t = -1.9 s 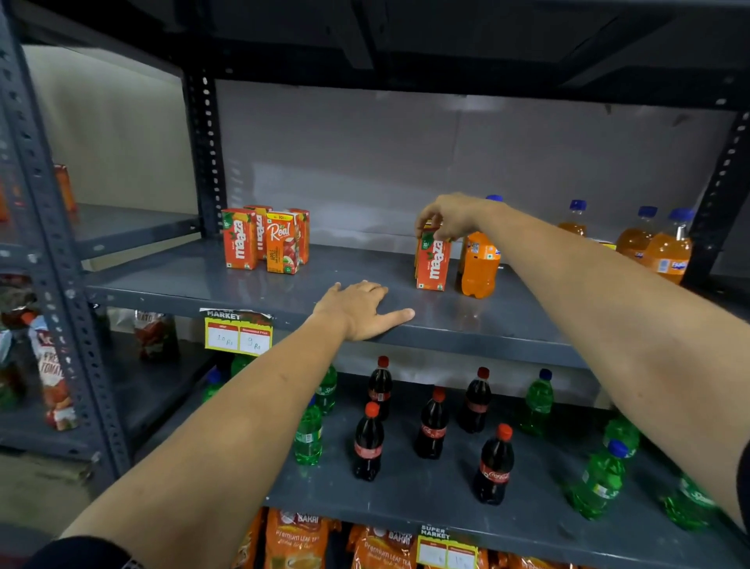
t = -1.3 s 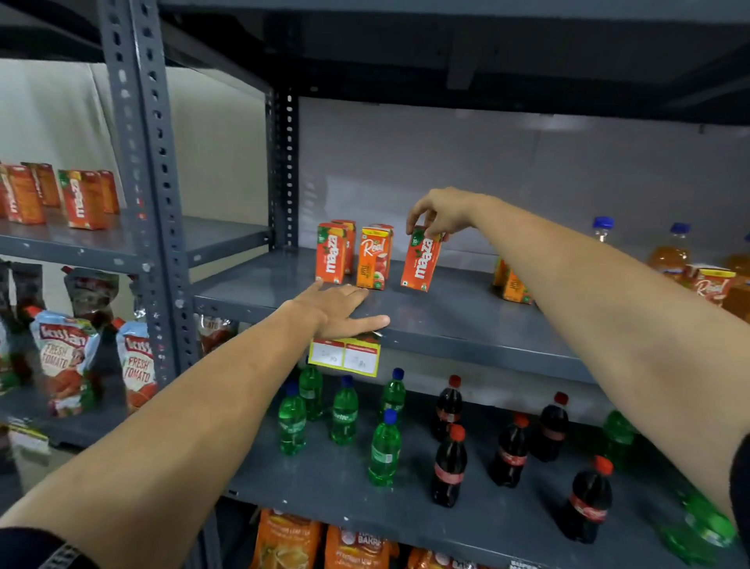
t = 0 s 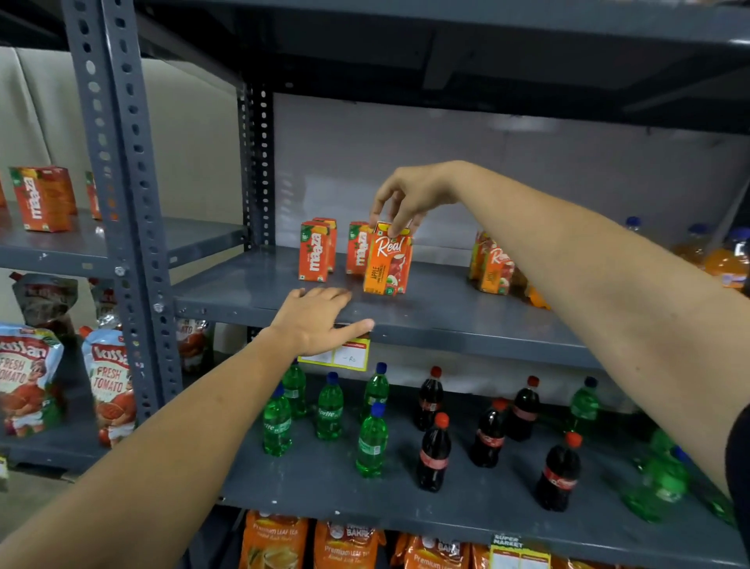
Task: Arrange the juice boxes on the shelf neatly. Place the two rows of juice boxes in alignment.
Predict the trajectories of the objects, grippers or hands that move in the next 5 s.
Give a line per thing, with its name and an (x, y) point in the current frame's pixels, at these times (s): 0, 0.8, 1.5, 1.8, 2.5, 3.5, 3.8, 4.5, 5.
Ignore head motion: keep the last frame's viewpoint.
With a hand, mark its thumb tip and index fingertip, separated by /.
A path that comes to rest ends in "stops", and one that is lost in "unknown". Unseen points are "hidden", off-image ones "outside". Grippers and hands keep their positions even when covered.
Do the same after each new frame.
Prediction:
orange Real juice box: (384, 262) (511, 273) stops
orange Real juice box: (677, 275) (677, 275) (677, 275) (677, 275) (677, 275) (653, 285) (582, 278) (562, 274) (562, 274)
orange Fanta bottle: (538, 293) (538, 293) (560, 266) (613, 275) outside outside stops
left hand: (370, 322)/(348, 293) (509, 330)/(466, 310) (593, 347)/(531, 321) (593, 347)/(533, 321) (712, 352)/(634, 321) (628, 345)/(563, 314) (587, 335)/(523, 306) (517, 322)/(492, 316) (382, 292)/(374, 295)
right hand: (388, 233)/(374, 225) (517, 253)/(500, 245) (571, 228)/(564, 226) (630, 233)/(619, 234) outside (649, 259)/(627, 252) (592, 248)/(573, 241) (551, 233)/(549, 225) (432, 255)/(440, 242)

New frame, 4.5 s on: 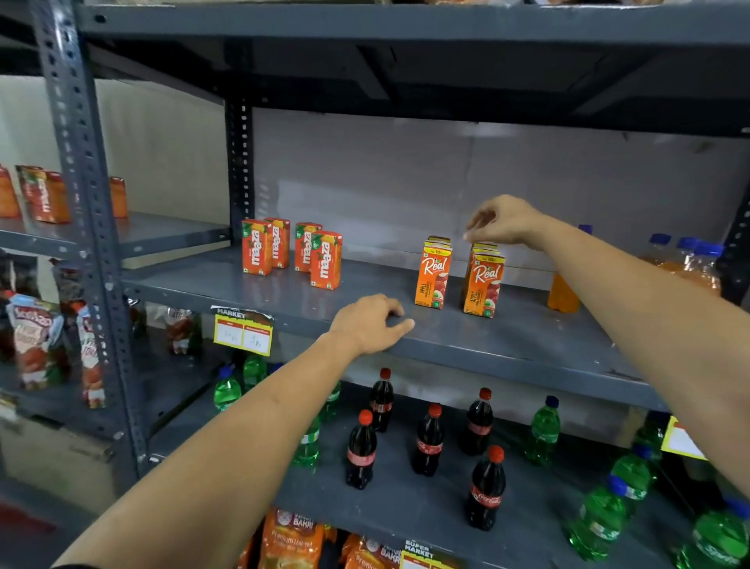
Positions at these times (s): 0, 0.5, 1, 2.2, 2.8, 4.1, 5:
red Maaza juice box: (326, 260) (326, 260) (324, 260) (291, 253) stops
left hand: (409, 321)/(398, 315) (291, 284)/(285, 287) (241, 240)/(245, 229) (259, 247)/(265, 227) (257, 246)/(262, 226) (364, 255)/(343, 241) (433, 283)/(421, 259)
right hand: (460, 236)/(466, 228) (347, 253)/(366, 243) (317, 256)/(332, 244) (290, 253)/(297, 239) (291, 252)/(299, 237) (428, 296)/(436, 302) (479, 286)/(490, 271)

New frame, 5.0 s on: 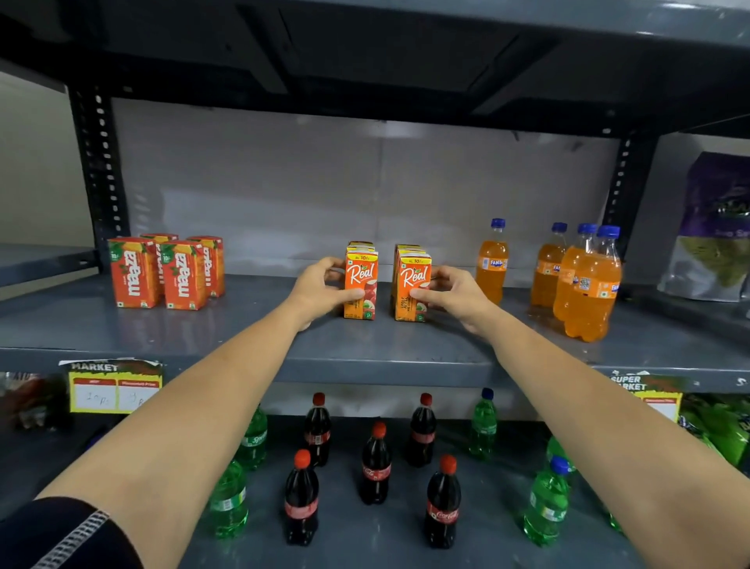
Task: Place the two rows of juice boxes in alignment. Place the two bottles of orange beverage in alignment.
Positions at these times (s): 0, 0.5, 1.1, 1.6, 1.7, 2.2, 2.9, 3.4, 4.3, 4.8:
orange Fanta bottle: (594, 287) (594, 287) (594, 287) (594, 287) (594, 287) (598, 285) (516, 276) stops
orange Fanta bottle: (571, 277) (571, 277) (571, 277) (571, 277) (571, 277) (575, 277) (582, 278) (588, 277) stops
left hand: (363, 292)/(346, 266) (361, 292)/(345, 266) (356, 295)/(328, 286) (489, 307)/(461, 295) (544, 309)/(511, 291) (622, 300)/(578, 266) (524, 293)/(507, 259) (531, 291)/(513, 257) stops
right hand: (411, 290)/(420, 273) (409, 290)/(417, 275) (446, 293)/(455, 285) (579, 331)/(583, 331) (612, 330)/(616, 333) (615, 282)/(614, 275) (577, 284)/(564, 269) (584, 283)/(572, 267) (590, 282)/(576, 265) (583, 282)/(574, 266)

